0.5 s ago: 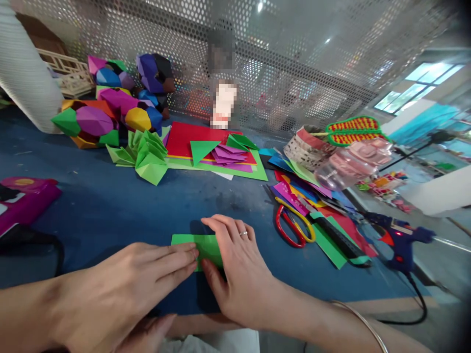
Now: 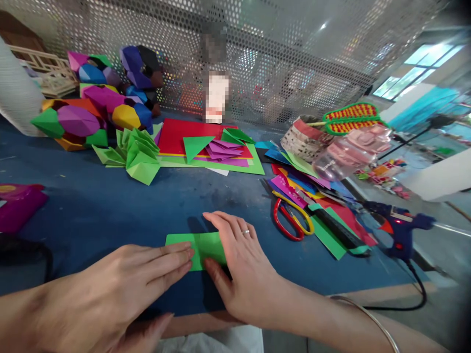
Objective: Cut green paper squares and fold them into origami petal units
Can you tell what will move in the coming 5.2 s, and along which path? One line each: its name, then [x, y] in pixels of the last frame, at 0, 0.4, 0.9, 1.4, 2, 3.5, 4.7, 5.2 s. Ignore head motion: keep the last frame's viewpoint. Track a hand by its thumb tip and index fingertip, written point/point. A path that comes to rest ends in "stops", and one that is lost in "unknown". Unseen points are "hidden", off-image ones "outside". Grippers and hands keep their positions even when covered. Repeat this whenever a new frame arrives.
green paper square: [196, 251] [197, 251] [198, 252] [194, 255] [196, 246] [193, 248] [194, 247] [181, 254]
red and yellow handled scissors: [288, 210] [288, 210] [288, 210] [288, 210] [288, 210] [230, 226] [236, 231] [187, 248]
left hand: [156, 307]/[194, 266] [154, 303]/[191, 266] [143, 308]/[182, 273] [174, 284]/[159, 287] [185, 239]/[205, 243] [181, 243]/[206, 241] [183, 245]/[206, 241] [170, 236]/[190, 248]
right hand: [214, 260]/[205, 217] [235, 260]/[216, 223] [235, 268]/[199, 253] [229, 268]/[200, 255] [280, 213]/[272, 193] [217, 224]/[216, 217] [216, 218]/[225, 215] [163, 249]/[178, 235]

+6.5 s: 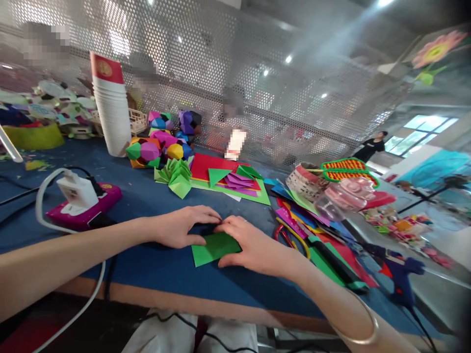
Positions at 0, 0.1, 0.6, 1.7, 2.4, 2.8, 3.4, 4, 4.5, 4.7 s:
green paper square: [216, 248] [215, 247] [207, 240] [214, 223] [211, 217] [212, 220] [225, 236] [220, 234] stops
left hand: [206, 242]/[224, 228] [207, 237]/[222, 225] [218, 230]/[229, 219] [203, 232]/[225, 208] [217, 226]/[218, 212] [215, 228]/[217, 206] [203, 258]/[223, 262] [202, 258]/[223, 267] stops
right hand: [219, 261]/[213, 235] [217, 268]/[214, 235] [223, 228]/[219, 234] [235, 226]/[227, 226] [224, 236]/[219, 235] [223, 242]/[221, 241] [236, 251]/[229, 257] [222, 243]/[234, 246] stops

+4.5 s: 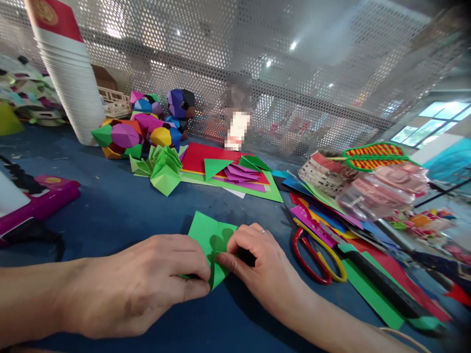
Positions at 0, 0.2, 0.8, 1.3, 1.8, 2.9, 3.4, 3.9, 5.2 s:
left hand: [186, 284]/[211, 302] [183, 284]/[214, 303] [184, 281]/[216, 303] [200, 314]/[217, 301] [195, 340]/[231, 301] unknown
right hand: [216, 255]/[234, 265] [216, 253]/[233, 264] [216, 253]/[231, 262] [216, 252]/[230, 263] [217, 253]/[231, 262] [242, 246]/[231, 244] [224, 258]/[229, 242] [240, 252]/[233, 241] [238, 287]/[216, 300]

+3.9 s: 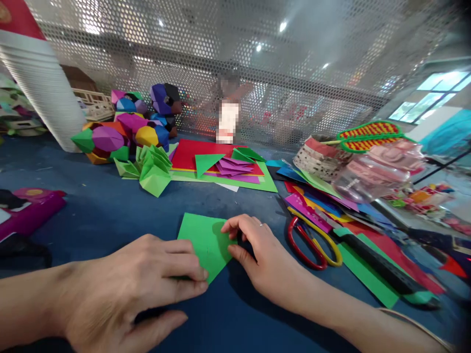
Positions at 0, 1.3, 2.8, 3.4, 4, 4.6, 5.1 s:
left hand: [174, 299]/[207, 304] [204, 256]/[198, 265] [210, 260]/[192, 263] [202, 261]/[203, 245] [209, 266]/[199, 227] [201, 261]/[197, 225] [200, 257]/[197, 224]
right hand: [234, 247]/[226, 238] [230, 284]/[209, 298] [232, 292]/[212, 299] [233, 282]/[208, 286] [218, 292]/[205, 299] [218, 288]/[205, 302] [212, 289]/[204, 303]

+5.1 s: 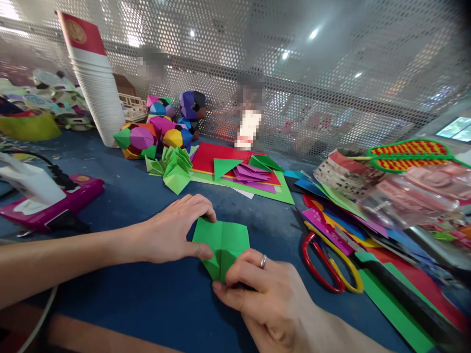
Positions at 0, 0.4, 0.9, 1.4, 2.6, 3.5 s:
green paper square: [222, 247] [222, 247] [222, 245] [222, 244] [223, 244] [229, 261]
left hand: [212, 256]/[212, 224] [201, 235]/[212, 221] [212, 314]/[220, 290] [212, 316]/[234, 282] [217, 318]/[236, 305] [210, 277]/[217, 264]
right hand: [224, 288]/[214, 299] [227, 288]/[215, 299] [233, 291]/[216, 300] [234, 289]/[219, 302] [249, 231]/[238, 217] [275, 276]/[235, 237]

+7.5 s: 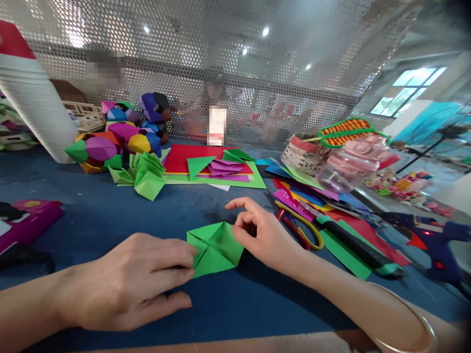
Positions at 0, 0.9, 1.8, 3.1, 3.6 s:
green paper square: [213, 248] [212, 264] [205, 260] [209, 256] [210, 259]
left hand: [190, 290]/[198, 280] [178, 275]/[201, 276] [176, 313]/[203, 300] [187, 329]/[216, 296] unknown
right hand: [233, 229]/[226, 214] [222, 273]/[209, 272] [209, 264]/[224, 269] [217, 265]/[221, 258] [223, 263]/[227, 258]

